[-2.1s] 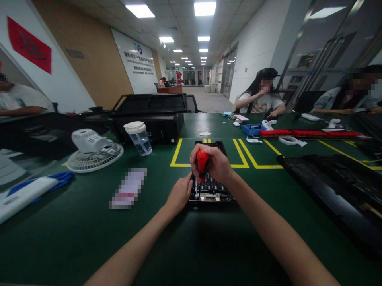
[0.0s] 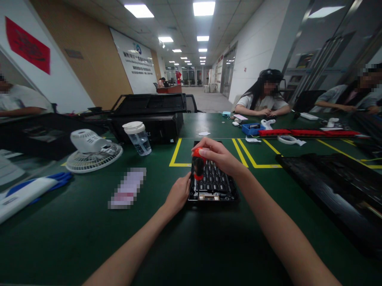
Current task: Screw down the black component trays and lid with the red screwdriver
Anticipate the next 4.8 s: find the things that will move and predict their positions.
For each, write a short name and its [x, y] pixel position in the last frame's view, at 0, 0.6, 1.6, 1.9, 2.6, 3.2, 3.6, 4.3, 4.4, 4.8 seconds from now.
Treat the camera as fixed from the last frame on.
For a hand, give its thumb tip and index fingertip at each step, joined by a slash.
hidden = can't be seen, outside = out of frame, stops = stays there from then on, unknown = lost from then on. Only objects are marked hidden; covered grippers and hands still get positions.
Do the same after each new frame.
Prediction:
right hand: [199, 152]/[196, 153] [199, 152]/[201, 152] [197, 154]/[207, 152] [196, 157]/[206, 152] [193, 159]/[203, 150] [192, 156]/[192, 152] [192, 152]/[188, 152] [202, 146]/[193, 148] stops

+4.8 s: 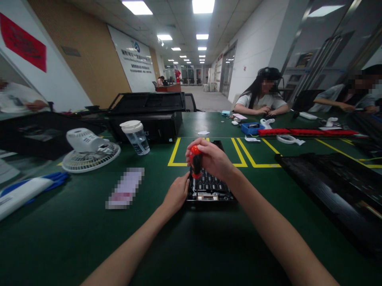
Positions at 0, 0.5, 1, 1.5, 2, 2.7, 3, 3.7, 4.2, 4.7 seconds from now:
right hand: [199, 147]/[192, 149] [198, 149]/[194, 148] [198, 150]/[198, 148] [197, 150]/[202, 149] [196, 151]/[202, 150] [195, 152]/[201, 149] [195, 152]/[202, 149] [194, 154]/[203, 148] [193, 155]/[203, 148] [193, 155]/[196, 147]

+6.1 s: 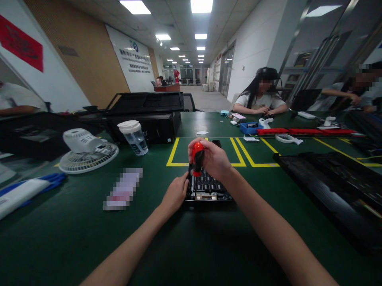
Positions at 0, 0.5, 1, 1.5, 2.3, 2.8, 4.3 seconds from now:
right hand: [203, 142]/[193, 147] [199, 144]/[192, 146] [197, 145]/[192, 147] [197, 147]/[197, 147] [195, 150]/[203, 148] [194, 152]/[203, 149] [193, 153]/[195, 149]

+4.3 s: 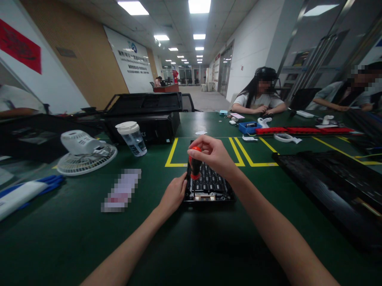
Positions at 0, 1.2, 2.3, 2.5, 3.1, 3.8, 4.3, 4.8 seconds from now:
right hand: [189, 154]/[192, 150] [188, 153]/[201, 151] [188, 154]/[202, 151] [189, 153]/[199, 151] [191, 153]/[192, 154] [195, 149]/[187, 153] [196, 151]/[187, 153] [195, 153]/[187, 154]

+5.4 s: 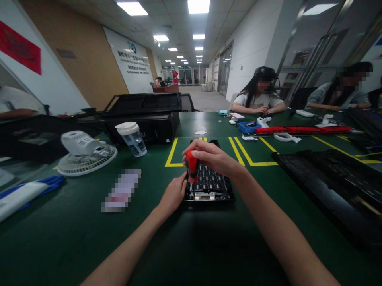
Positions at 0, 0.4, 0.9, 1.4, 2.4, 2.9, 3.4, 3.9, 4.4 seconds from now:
right hand: [193, 154]/[186, 154] [193, 153]/[186, 155] [192, 153]/[186, 155] [192, 154]/[187, 155] [192, 154]/[193, 155] [192, 155]/[195, 155] [193, 154]/[196, 154] [192, 153]/[199, 155] [192, 153]/[200, 155]

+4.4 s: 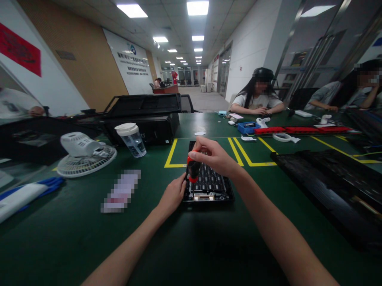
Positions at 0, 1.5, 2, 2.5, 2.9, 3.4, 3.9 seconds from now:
red and black screwdriver: [194, 167] [191, 167] [190, 166] [191, 163] [248, 137] [230, 202] [221, 178]
black component tray: [207, 176] [207, 176] [207, 176] [206, 175] [203, 173] [196, 175] [191, 159]
left hand: [186, 181]/[190, 177] [186, 181]/[190, 177] [185, 181]/[190, 177] [185, 181]/[188, 174] [183, 181]/[185, 173] [181, 180]/[185, 172] [197, 203]/[205, 196]
right hand: [190, 154]/[198, 156] [184, 154]/[194, 158] [182, 153]/[193, 158] [192, 142]/[193, 148] [224, 138]/[235, 122] [232, 202]/[221, 200] [221, 179]/[216, 178]

